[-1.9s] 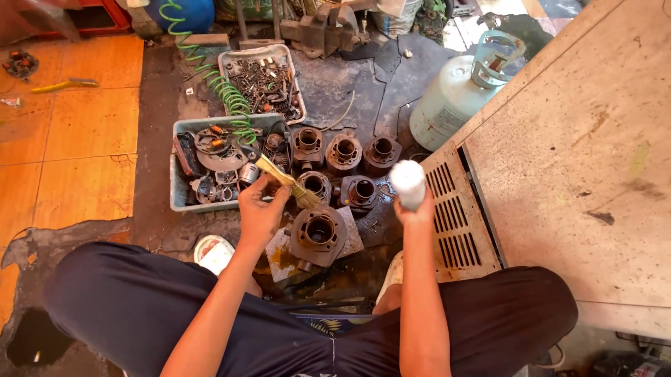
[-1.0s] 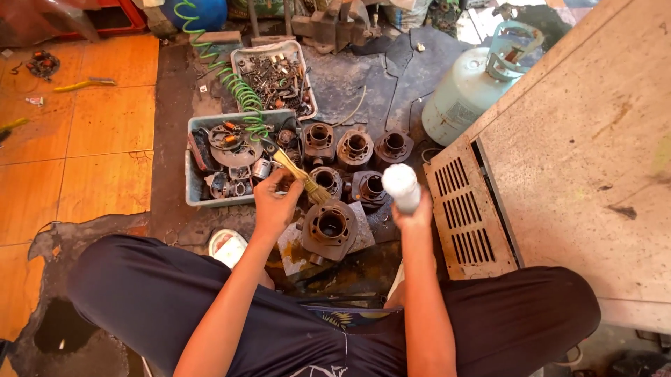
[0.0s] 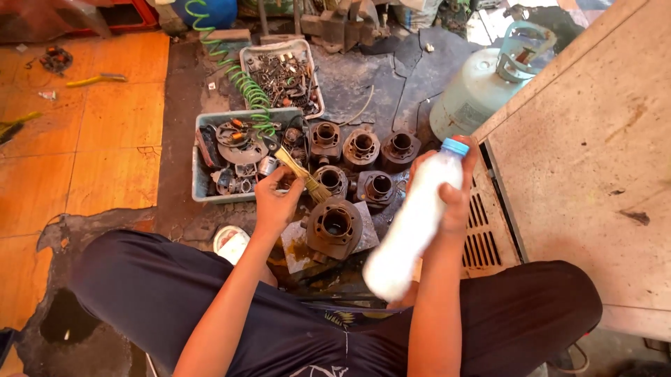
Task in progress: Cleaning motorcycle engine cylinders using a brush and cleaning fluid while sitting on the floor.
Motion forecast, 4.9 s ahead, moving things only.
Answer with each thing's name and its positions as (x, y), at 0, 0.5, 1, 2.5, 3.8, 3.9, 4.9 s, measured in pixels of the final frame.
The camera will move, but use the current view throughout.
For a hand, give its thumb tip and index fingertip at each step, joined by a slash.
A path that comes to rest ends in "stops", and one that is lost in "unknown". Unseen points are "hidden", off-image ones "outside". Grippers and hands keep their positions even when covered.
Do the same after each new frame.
white plastic bottle with blue cap: (416, 222) (409, 203) (420, 202) (403, 239) (410, 261) (410, 263) (437, 254)
right hand: (445, 173)/(463, 137) (433, 183)/(420, 181) (438, 196)/(419, 188) (381, 236)/(353, 204) (373, 258)/(359, 237) (372, 258)/(360, 236) (399, 249)/(383, 233)

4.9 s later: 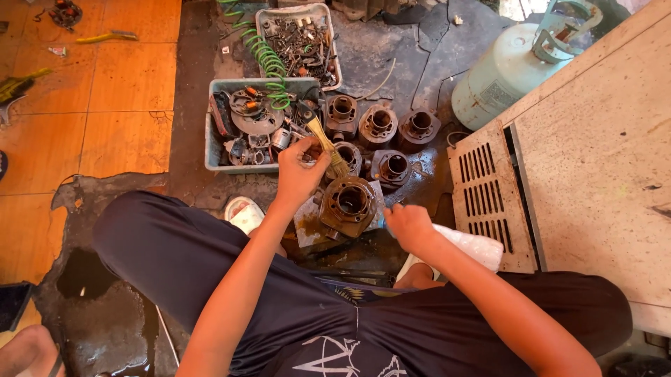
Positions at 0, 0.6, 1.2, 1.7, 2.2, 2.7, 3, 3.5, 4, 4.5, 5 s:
white plastic bottle with blue cap: (449, 241) (433, 244) (422, 191) (413, 195) stops
yellow-handled paintbrush: (326, 145) (327, 146) (329, 149) (338, 154) (394, 190) (385, 225) (393, 211) (375, 246) (400, 211) (390, 223) (390, 218)
left hand: (326, 151)/(324, 146) (326, 153)/(326, 148) (327, 157)/(327, 151) (338, 163)/(337, 155) (361, 184)/(365, 169) (363, 215)/(364, 179) (358, 215)/(363, 179) (356, 217)/(359, 184) stops
right hand: (410, 233)/(395, 216) (396, 240)/(378, 215) (416, 188)/(437, 178) (410, 179)/(441, 166) (392, 183)/(392, 188) (374, 231)/(374, 230) (381, 219)/(378, 218) (366, 244)/(361, 243) (384, 213)/(384, 214) (373, 222)/(374, 222) (377, 221)/(377, 221)

